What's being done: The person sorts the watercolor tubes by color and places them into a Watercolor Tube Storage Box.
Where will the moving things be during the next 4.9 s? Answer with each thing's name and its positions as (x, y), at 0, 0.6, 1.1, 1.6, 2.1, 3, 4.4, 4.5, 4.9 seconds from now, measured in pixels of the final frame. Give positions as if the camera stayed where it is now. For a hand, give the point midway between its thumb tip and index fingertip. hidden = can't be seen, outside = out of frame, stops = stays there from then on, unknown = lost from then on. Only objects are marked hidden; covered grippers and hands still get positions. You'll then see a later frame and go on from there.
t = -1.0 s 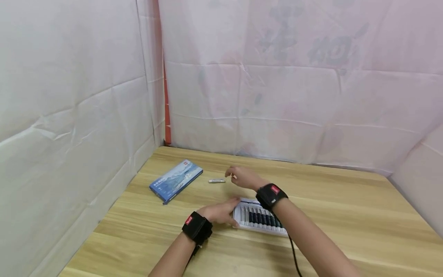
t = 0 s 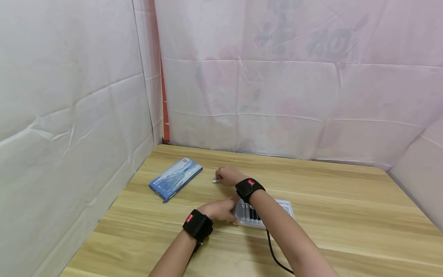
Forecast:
small white watercolor tube: hidden (222, 181) (229, 182) (236, 187) (239, 198) (240, 207) hidden hidden hidden

